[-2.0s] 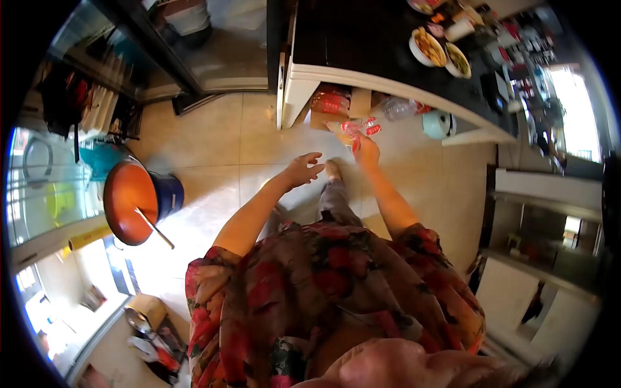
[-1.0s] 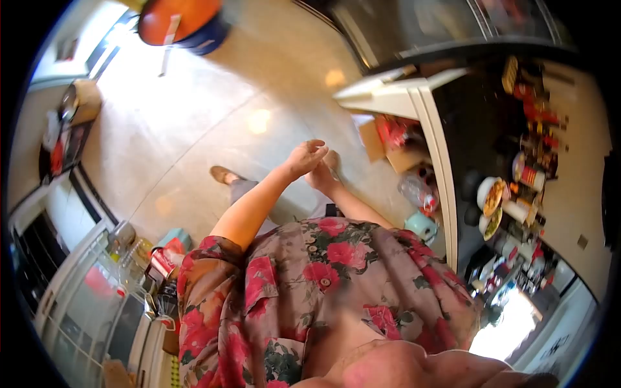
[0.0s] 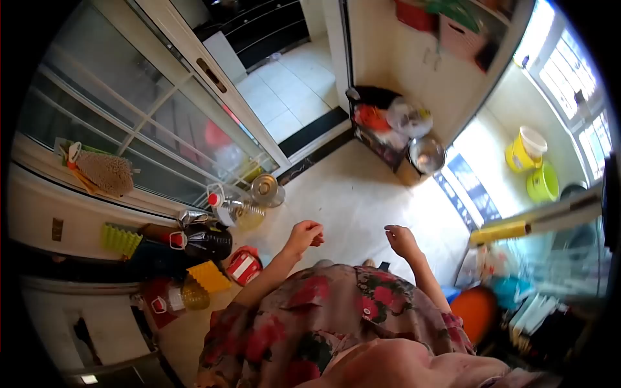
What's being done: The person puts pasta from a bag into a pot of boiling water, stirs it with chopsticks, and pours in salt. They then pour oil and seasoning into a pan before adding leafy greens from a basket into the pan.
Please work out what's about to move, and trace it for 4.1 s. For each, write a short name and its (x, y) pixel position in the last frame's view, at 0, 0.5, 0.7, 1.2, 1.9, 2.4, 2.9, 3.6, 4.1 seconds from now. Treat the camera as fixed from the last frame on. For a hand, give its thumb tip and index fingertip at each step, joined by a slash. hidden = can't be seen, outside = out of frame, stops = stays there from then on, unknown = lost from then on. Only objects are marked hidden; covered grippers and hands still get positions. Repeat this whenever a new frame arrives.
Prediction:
pair of long wooden chopsticks: hidden hidden hidden (205, 21) (205, 21) (201, 20) (201, 0) outside outside
left hand: (320, 226)/(320, 228) (284, 77)/(286, 79) (272, 48)/(274, 51) (248, 19)/(250, 21) (221, 11)/(223, 13) (207, 16)/(209, 17) (199, 12)/(201, 12) (217, 6)/(218, 7) (233, 16)/(236, 19)
right hand: (386, 231)/(384, 228) (298, 72)/(295, 70) (293, 40)/(292, 42) (253, 13)/(252, 14) (224, 9)/(226, 9) (210, 21)/(210, 20) outside outside outside

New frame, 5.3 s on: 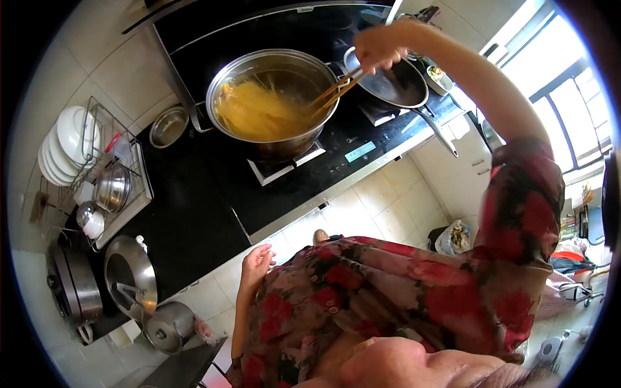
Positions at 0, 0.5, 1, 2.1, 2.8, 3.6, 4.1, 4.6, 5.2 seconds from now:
pair of long wooden chopsticks: (337, 91) (315, 101) (325, 81) (304, 96) (324, 95) (339, 83) (360, 50) (215, 195) (210, 214)
left hand: (271, 252)/(271, 245) (265, 252)/(266, 248) (254, 249)/(255, 242) (239, 270)/(241, 262) (259, 249)/(260, 242) (290, 224)/(288, 217) (276, 238)/(273, 228) (270, 265)/(272, 256) (300, 300)/(300, 298)
right hand: (370, 74)/(377, 78) (347, 100)/(352, 103) (396, 58)/(398, 56) (339, 73)/(337, 66) (346, 85)/(364, 83) (379, 70)/(386, 69) (446, 72)/(449, 72) (247, 221)/(246, 216) (284, 271)/(267, 264)

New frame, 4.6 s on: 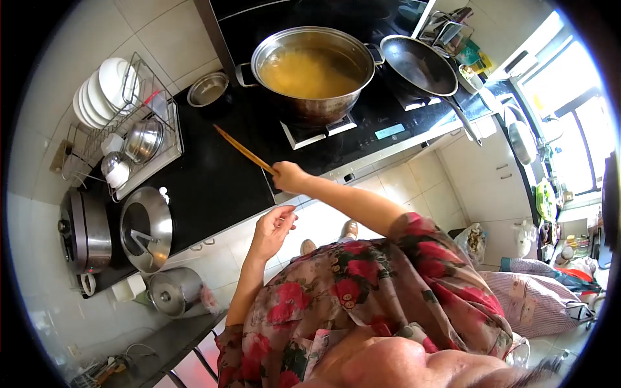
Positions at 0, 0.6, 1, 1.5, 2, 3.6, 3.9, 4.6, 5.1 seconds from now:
pair of long wooden chopsticks: (246, 151) (240, 170) stops
steel oil can with spout: hidden hidden hidden hidden hidden hidden hidden (507, 76) (491, 70)
left hand: (293, 215)/(296, 209) (317, 255)/(316, 254) (323, 352)/(321, 353) outside (373, 321)/(368, 315) unknown
right hand: (275, 177)/(274, 173) (304, 226)/(289, 217) (286, 322)/(272, 321) (275, 369)/(264, 368) (383, 299)/(372, 296) unknown

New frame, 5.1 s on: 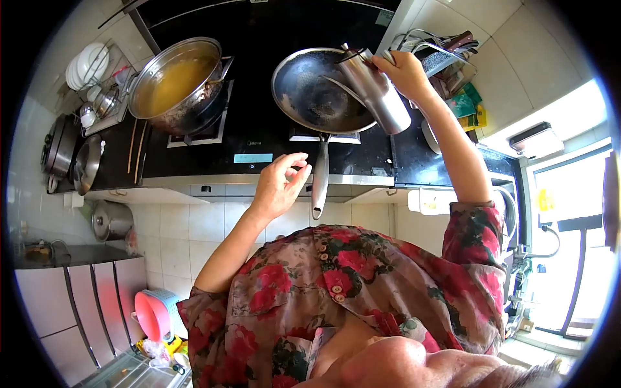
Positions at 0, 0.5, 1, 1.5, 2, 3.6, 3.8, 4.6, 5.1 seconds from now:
steel oil can with spout: (376, 92) (405, 88) (413, 120) (379, 79) (404, 90) hidden hidden hidden hidden
black wok with steel handle: (325, 91) (325, 91) (325, 91) (325, 91) (325, 91) hidden (329, 93) (343, 91) (337, 86)
left hand: (307, 170)/(305, 156) (316, 164)/(311, 151) (320, 165)/(318, 152) (304, 165)/(301, 152) (323, 159)/(319, 146) unknown
right hand: (373, 60)/(385, 69) (408, 60)/(415, 69) (420, 93)/(427, 101) (381, 47)/(391, 56) (408, 62)/(414, 70) unknown

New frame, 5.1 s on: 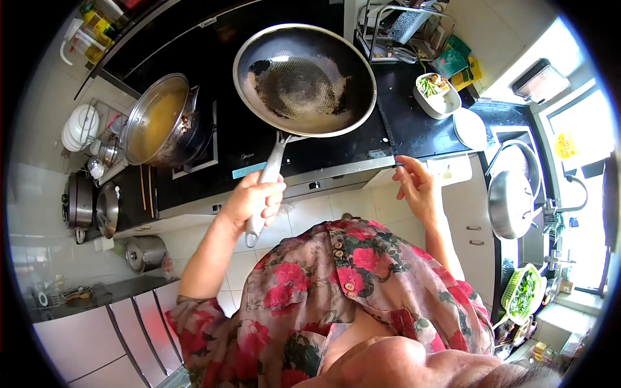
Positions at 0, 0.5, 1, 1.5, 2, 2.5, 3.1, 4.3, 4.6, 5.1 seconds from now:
black wok with steel handle: (305, 81) (305, 111) (317, 104) (301, 91) stops
black stove knob: (313, 185) (313, 185) (313, 185) (313, 185) (313, 185) (313, 185) (318, 183) (303, 171) (302, 171) hidden
left hand: (281, 184)/(282, 183) (266, 195)/(268, 198) (270, 203)/(269, 209) (280, 179)/(282, 179) (281, 173)/(284, 176) (270, 180)/(284, 184) (270, 182)/(283, 186) (308, 171)/(308, 177) (306, 173)/(311, 179) (309, 176)/(314, 183)
right hand: (400, 170)/(398, 159) (409, 157)/(407, 149) (416, 161)/(415, 151) (386, 170)/(386, 162) (326, 189)/(327, 195) (306, 187)/(312, 187) (308, 185)/(315, 185) (372, 249)/(365, 251) stops

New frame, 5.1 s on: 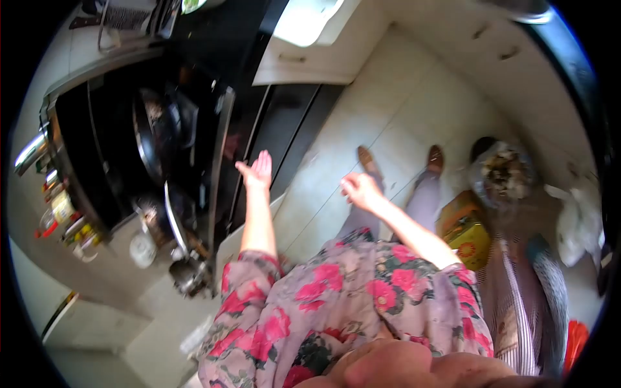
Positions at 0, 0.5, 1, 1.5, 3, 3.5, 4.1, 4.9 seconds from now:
green basket of leafy greens: hidden hidden hidden hidden (191, 83) (198, 42) (191, 43) (114, 91)
left hand: (239, 162)/(258, 155) (385, 160)/(388, 147) (476, 140)/(471, 127) (578, 230)/(561, 151) (202, 145)/(223, 120) (212, 83)/(242, 75) (216, 78)/(240, 76) (72, 214)/(78, 204)
right hand: (341, 182)/(342, 186) (436, 181)/(426, 181) unknown

